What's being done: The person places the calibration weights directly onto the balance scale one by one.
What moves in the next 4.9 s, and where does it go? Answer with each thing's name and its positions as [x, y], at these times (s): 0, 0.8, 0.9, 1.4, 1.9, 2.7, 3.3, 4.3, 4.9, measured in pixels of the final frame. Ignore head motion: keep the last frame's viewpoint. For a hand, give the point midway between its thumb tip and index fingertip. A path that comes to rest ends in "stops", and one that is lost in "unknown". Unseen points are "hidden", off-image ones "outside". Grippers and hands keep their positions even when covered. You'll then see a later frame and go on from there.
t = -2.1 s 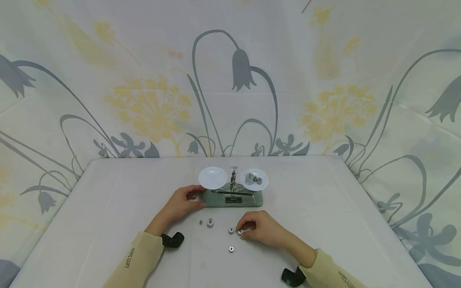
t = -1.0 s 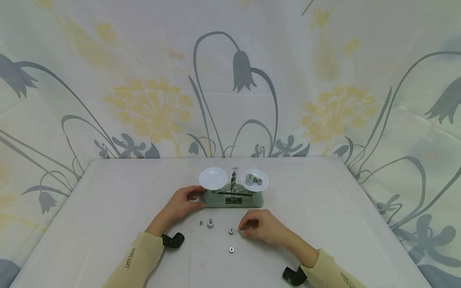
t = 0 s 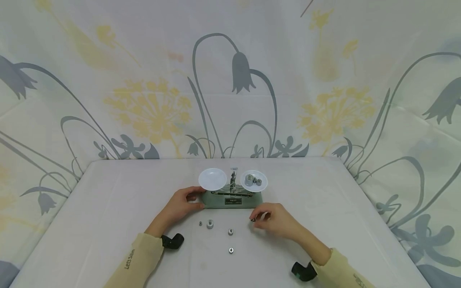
medium silver calibration weight: [253, 222] [262, 209] [263, 207] [264, 198] [263, 190] [258, 185] stops
right hand: [255, 221] [262, 209] [263, 207] [265, 197] [264, 190] [259, 186] [257, 187] [265, 181] [277, 184]

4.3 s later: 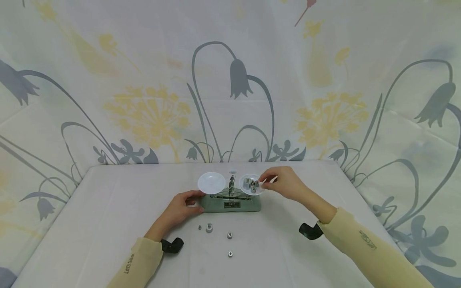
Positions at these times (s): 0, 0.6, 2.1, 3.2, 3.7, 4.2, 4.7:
left hand: [207, 201] [206, 201] [207, 201] [197, 202] [194, 206] [198, 216] [202, 223]
right hand: [263, 184] [275, 187] [257, 200] stops

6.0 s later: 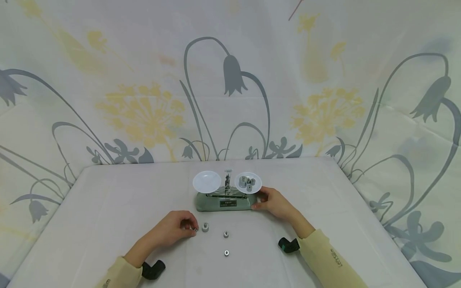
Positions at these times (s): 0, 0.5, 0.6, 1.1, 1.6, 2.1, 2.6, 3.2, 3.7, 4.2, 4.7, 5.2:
tiny silver calibration weight: [195, 229] [196, 230] [196, 230] [196, 226] [195, 223] [194, 221] [192, 216] [189, 207] [189, 198] [190, 191] [193, 184] [197, 178]
left hand: [199, 230] [199, 230] [199, 229] [199, 225] [198, 223] [196, 221] [194, 216] [192, 207] [192, 198] [193, 192] [196, 185] [200, 180]

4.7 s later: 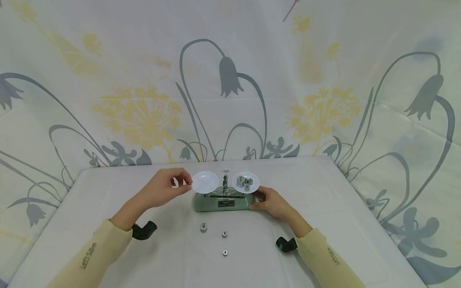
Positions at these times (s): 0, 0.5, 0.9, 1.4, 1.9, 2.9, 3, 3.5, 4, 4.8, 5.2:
tiny silver calibration weight: [191, 185] [195, 179] [199, 178] [204, 179] [208, 178] stops
left hand: [193, 186] [197, 181] [201, 180] [206, 179] [211, 178] [211, 178] [210, 178] [206, 178] [197, 182] [193, 200] [195, 208]

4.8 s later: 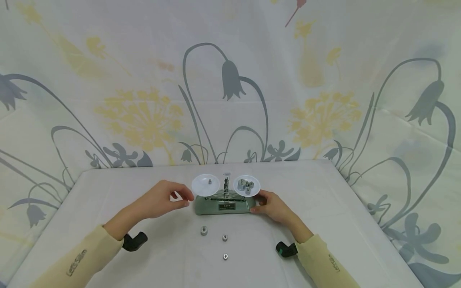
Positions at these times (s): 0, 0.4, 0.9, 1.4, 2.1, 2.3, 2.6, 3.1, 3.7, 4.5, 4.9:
left hand: [193, 202] [195, 210] [200, 218] [206, 223] [209, 227] [209, 229] [209, 230] [209, 231] [209, 230] [207, 226] [205, 224]

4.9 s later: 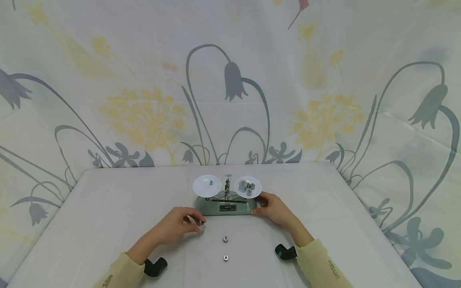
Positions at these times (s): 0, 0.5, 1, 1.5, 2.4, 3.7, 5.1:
large silver calibration weight: [200, 225] [196, 219] [189, 207] [187, 195] [195, 187] [207, 185] [209, 188]
left hand: [205, 225] [200, 218] [194, 207] [191, 195] [199, 188] [211, 186] [211, 187]

